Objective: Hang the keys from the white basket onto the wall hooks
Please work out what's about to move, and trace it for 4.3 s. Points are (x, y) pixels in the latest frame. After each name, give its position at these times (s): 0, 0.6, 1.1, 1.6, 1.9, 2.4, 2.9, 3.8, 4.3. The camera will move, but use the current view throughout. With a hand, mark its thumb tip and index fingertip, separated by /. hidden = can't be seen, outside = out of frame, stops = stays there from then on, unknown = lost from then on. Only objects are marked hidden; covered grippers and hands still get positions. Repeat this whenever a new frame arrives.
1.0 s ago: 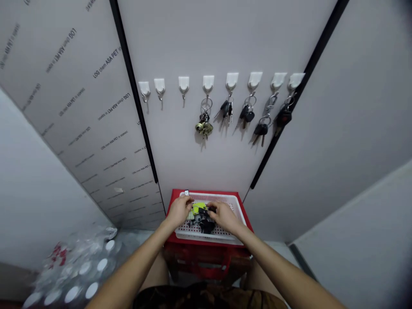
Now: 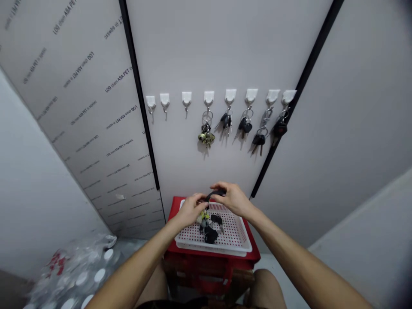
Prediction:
black strap keychain with neon green fob: (206, 211) (209, 213) (185, 159) (186, 158) (188, 158) (185, 160) stops
bunch of small black-headed keys: (210, 235) (210, 235) (210, 235) (210, 235) (210, 235) (210, 235) (209, 232) (199, 203) (174, 140)
left hand: (207, 205)/(210, 200) (212, 184)/(216, 181) (188, 130)/(192, 131) (186, 130)/(190, 132) (185, 137)/(187, 134) (201, 218)/(205, 215) (202, 235)/(204, 229) (197, 197)/(199, 199) (170, 131)/(171, 130)
right hand: (214, 196)/(209, 190) (212, 167)/(214, 156) (192, 107)/(193, 105) (186, 108)/(184, 109) (191, 119)/(188, 113) (220, 216)/(215, 217) (214, 233)/(210, 227) (203, 203)/(199, 197) (178, 148)/(175, 130)

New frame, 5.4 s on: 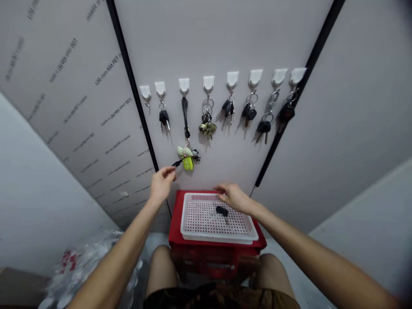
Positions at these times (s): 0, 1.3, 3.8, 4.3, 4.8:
small black key on a ring: (222, 211) (195, 184) (150, 116) stops
left hand: (175, 173)/(176, 170) (193, 177)/(195, 179) (211, 186)/(210, 177) (280, 106)/(255, 47) (269, 124)/(245, 75)
right hand: (219, 196)/(212, 192) (200, 179)/(196, 179) (238, 220)/(235, 218) (275, 103)/(318, 47) (264, 118)/(296, 68)

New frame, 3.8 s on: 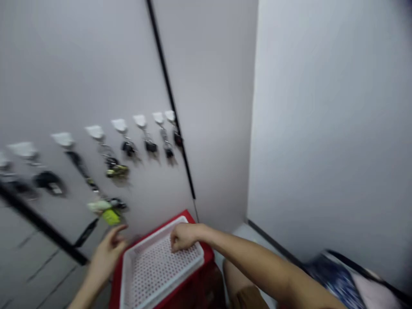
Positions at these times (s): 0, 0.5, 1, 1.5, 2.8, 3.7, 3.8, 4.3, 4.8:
round black keys on a large ring: (151, 146) (151, 146) (151, 146) (151, 146) (138, 128) (125, 214) (131, 234) (144, 269) (116, 297)
black keys with silver clip: (168, 151) (168, 151) (168, 151) (168, 151) (168, 151) (150, 153) (150, 192) (155, 265) (134, 292)
dark car key fob: (178, 138) (178, 138) (178, 138) hidden (172, 117) (166, 198) (165, 208) (161, 262) (143, 271)
left hand: (130, 233)/(130, 222) (118, 158)/(83, 118) (123, 170)/(95, 134) (130, 171)/(108, 138) (146, 129)/(147, 133) (137, 219)/(140, 217) (142, 238)/(145, 234) (146, 271)/(151, 263) (109, 175)/(90, 164)
right hand: (173, 250)/(172, 249) (126, 152)/(136, 113) (127, 163)/(133, 124) (135, 160)/(143, 123) (171, 119)/(174, 124) (149, 147)/(153, 152) (153, 182)/(155, 186) (163, 247)/(164, 250) (119, 154)/(127, 145)

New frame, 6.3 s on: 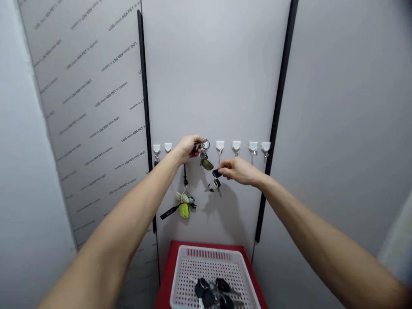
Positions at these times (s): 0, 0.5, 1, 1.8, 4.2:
bunch of brass keys: (205, 156) (203, 265) hidden hidden (191, 294)
black strap keychain with neon green fob: (184, 199) (184, 199) (184, 199) (189, 186) (218, 262)
bunch of small black-headed keys: (168, 167) (168, 167) (168, 167) (157, 154) (196, 266)
black and silver keys on a ring: (216, 179) (208, 259) hidden hidden hidden
left hand: (202, 144)/(205, 145) (199, 255)/(205, 255) (178, 221)/(183, 217) (158, 160)/(156, 158) (194, 244)/(194, 243)
right hand: (221, 172)/(219, 176) (215, 250)/(213, 257) (192, 212)/(191, 216) (186, 153)/(186, 161) (233, 267)/(230, 271)

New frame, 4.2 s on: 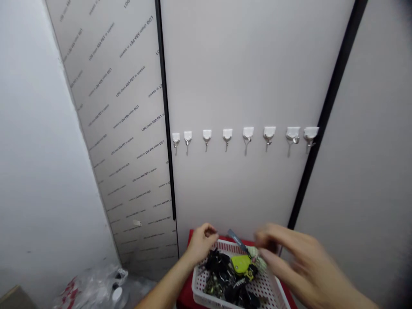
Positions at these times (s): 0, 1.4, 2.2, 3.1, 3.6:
black strap keychain with neon green fob: (245, 262) (245, 262) (243, 263) (248, 257) (254, 270)
left hand: (217, 237)/(217, 237) (229, 207)/(230, 228) (217, 260)/(221, 258) (235, 270)/(233, 256) (250, 249)/(250, 243)
right hand: (267, 271)/(262, 273) (239, 208)/(248, 227) (247, 253)/(243, 247) (254, 241)/(255, 237) (255, 250)/(246, 245)

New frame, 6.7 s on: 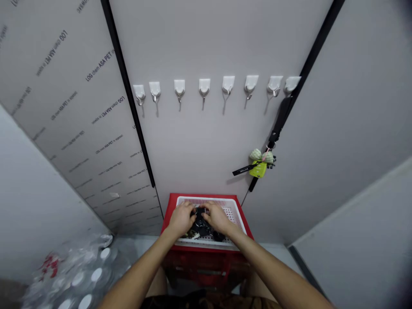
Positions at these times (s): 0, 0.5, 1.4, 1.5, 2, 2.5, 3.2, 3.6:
bunch of small black-headed keys: (199, 214) (198, 204) (249, 140) (261, 122) (267, 110) (265, 115) stops
left hand: (195, 215)/(195, 214) (197, 197)/(197, 200) (258, 146)/(257, 144) (272, 126)/(272, 125) (277, 109)/(276, 114) (224, 183)/(225, 177) (195, 217)/(200, 209) (198, 219)/(203, 210)
right hand: (205, 214)/(199, 208) (205, 200)/(200, 199) (261, 130)/(258, 130) (277, 109)/(272, 110) (281, 99)/(273, 97) (247, 169)/(241, 164) (207, 222)/(205, 215) (210, 221)/(205, 217)

